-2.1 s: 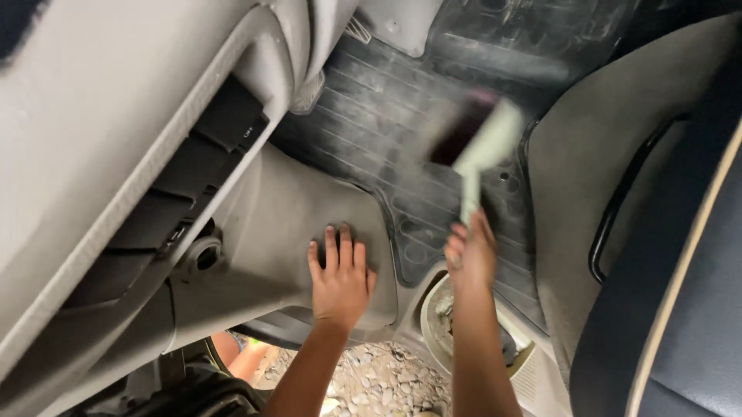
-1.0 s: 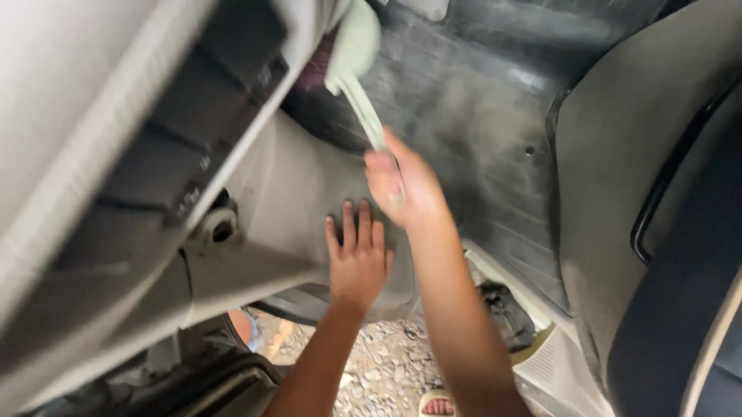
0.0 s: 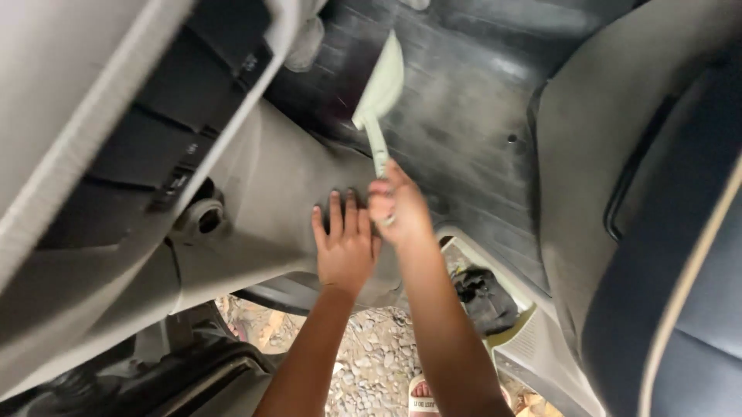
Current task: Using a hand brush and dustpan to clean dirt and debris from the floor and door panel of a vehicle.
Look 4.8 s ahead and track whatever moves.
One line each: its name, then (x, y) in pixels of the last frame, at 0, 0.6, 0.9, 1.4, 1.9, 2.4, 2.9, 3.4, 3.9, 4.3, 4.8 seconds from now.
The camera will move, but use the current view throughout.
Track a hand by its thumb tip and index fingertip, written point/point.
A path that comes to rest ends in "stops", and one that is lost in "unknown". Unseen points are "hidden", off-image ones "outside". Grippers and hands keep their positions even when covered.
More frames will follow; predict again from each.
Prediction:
pale green hand brush: (377, 95) (355, 99) (342, 73) (350, 86) (424, 123) (458, 207) (475, 246) (475, 262) (440, 229) (447, 214) (453, 281)
right hand: (389, 166)/(385, 160) (376, 176)/(379, 169) (369, 182)/(374, 166) (392, 148)/(388, 144) (430, 223)/(434, 201) (496, 286)/(496, 263) (506, 335)/(507, 297) (494, 356)/(490, 319) (467, 302)/(460, 270) (472, 311)/(472, 281) (485, 369)/(477, 323)

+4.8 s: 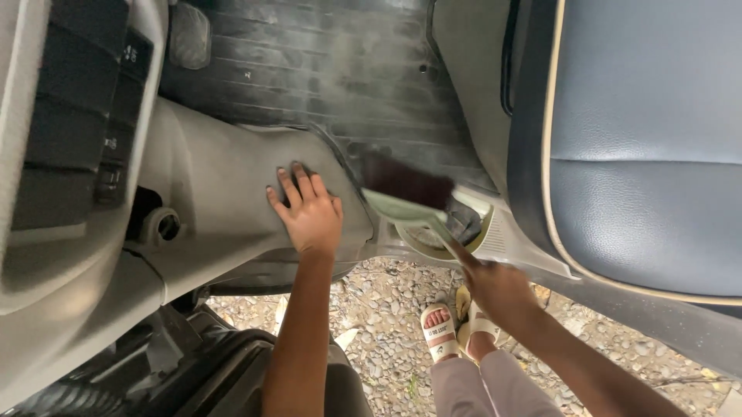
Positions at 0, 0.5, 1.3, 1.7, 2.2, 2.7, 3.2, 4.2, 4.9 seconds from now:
pale green hand brush: (413, 211) (446, 186) (413, 171) (421, 227) (409, 211) (430, 215) (455, 187) (412, 115) outside
right hand: (464, 272)/(444, 237) (479, 262)/(473, 234) (456, 243)/(449, 219) (474, 292)/(462, 275) (459, 270)/(441, 246) (479, 285)/(470, 259) (485, 257)/(480, 232) (449, 200)/(450, 171) (424, 77)/(429, 47)

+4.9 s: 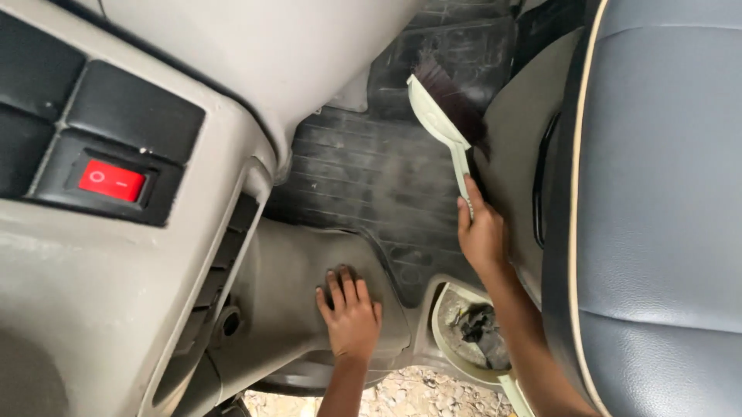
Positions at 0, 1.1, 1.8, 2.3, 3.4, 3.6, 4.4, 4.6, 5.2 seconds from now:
pale green hand brush: (443, 122) (406, 232) (435, 298) (477, 320) (502, 313) (490, 317) (521, 341) (525, 342) (532, 352)
pale green dustpan with debris: (473, 334) (473, 334) (473, 334) (473, 334) (473, 334) (473, 334) (488, 347) (487, 348) (481, 346)
left hand: (374, 302)/(358, 280) (371, 307)/(354, 287) (368, 296)/(353, 279) (396, 312)/(391, 302) (484, 416)/(482, 406) outside/(470, 410) (505, 399)/(502, 385) (509, 391)/(509, 401) (502, 393)/(501, 385)
right hand: (461, 202)/(466, 179) (443, 279)/(436, 253) (485, 367)/(476, 345) (545, 408)/(533, 373) (576, 412)/(565, 368) (569, 407)/(556, 369) outside/(594, 398) outside/(596, 400) outside/(601, 406)

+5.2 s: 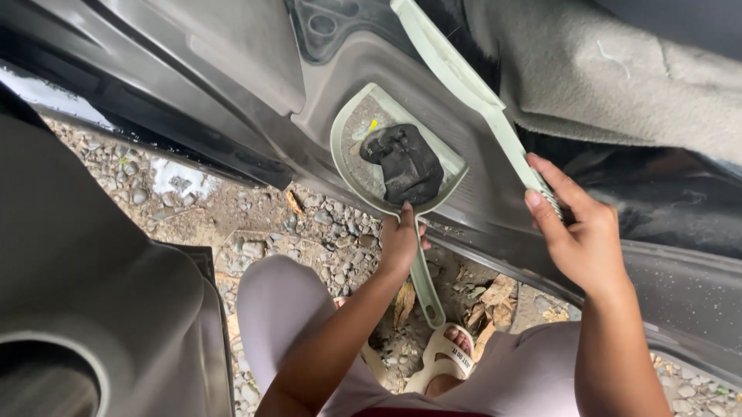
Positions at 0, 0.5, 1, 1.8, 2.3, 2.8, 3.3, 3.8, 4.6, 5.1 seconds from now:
pale green hand brush: (466, 81) (447, 119) (422, 133) (391, 127) (390, 124) (418, 139) (395, 125) (416, 132) (426, 173) (442, 160)
pale green dustpan with debris: (397, 160) (374, 220) (380, 232) (382, 227) stops
left hand: (407, 204)/(409, 210) (387, 263)/(397, 288) (396, 273)/(410, 291) (405, 261)/(418, 276) (407, 263)/(416, 275) (409, 262)/(416, 272) (411, 264)/(420, 275) (411, 264)/(418, 275) (409, 260)/(421, 284) (411, 260)/(425, 287)
right hand: (531, 199)/(535, 162) (542, 237)/(538, 193) (521, 246)/(515, 203) (444, 191)/(455, 191) (448, 196)/(446, 195) (478, 222)/(477, 215) (452, 197)/(453, 197) (472, 204)/(466, 189) (504, 271)/(490, 240) (505, 245)/(497, 208)

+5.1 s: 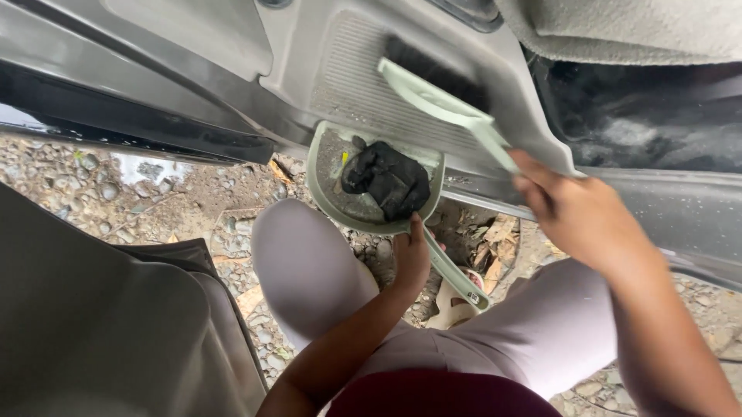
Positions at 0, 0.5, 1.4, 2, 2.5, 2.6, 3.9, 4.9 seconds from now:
pale green hand brush: (445, 104) (397, 102) (398, 83) (390, 88) (447, 151) (425, 163) (399, 182) (425, 138)
pale green dustpan with debris: (378, 183) (379, 182) (379, 182) (379, 182) (377, 185) (377, 186) (385, 200) (387, 189)
left hand: (418, 216)/(435, 241) (419, 217)/(431, 233) (419, 217)/(429, 227) (419, 216)/(428, 231) (415, 223)/(430, 247) (416, 223)/(430, 249) (424, 226)/(435, 243) (434, 219)/(439, 248)
right hand: (525, 192)/(512, 151) (459, 181)/(451, 162) (514, 150)/(486, 134) (469, 160)/(450, 140) (515, 250)/(505, 213) (510, 256)/(497, 216) (477, 260)/(461, 232) (499, 219)/(489, 198)

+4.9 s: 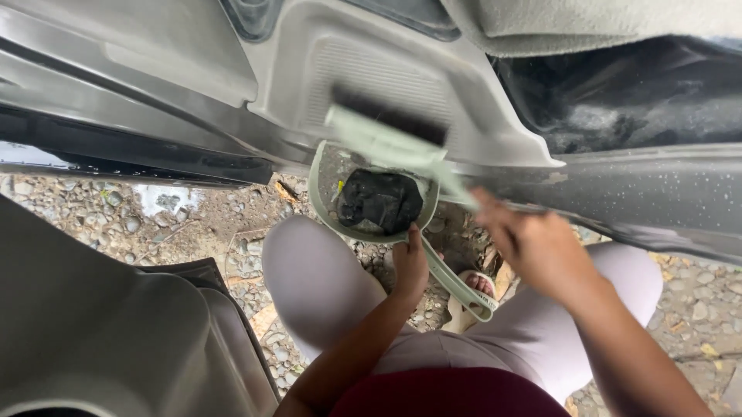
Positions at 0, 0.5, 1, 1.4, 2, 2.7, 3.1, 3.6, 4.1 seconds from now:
pale green hand brush: (397, 144) (413, 137) (395, 92) (364, 149) (361, 128) (353, 101) (388, 99) (404, 141) (369, 175)
left hand: (422, 222)/(431, 249) (418, 225)/(425, 243) (423, 222)/(428, 246) (412, 225)/(420, 245) (410, 226)/(418, 239) (410, 232)/(419, 244) (408, 228)/(418, 248) (412, 227)/(422, 251) (415, 228)/(421, 247)
right hand: (475, 212)/(465, 193) (489, 225)/(482, 203) (465, 157)/(453, 137) (468, 184)/(441, 164) (476, 173)/(438, 148) (415, 170)/(407, 152) (470, 170)/(463, 164) (483, 210)/(465, 175) (467, 228)/(446, 213)

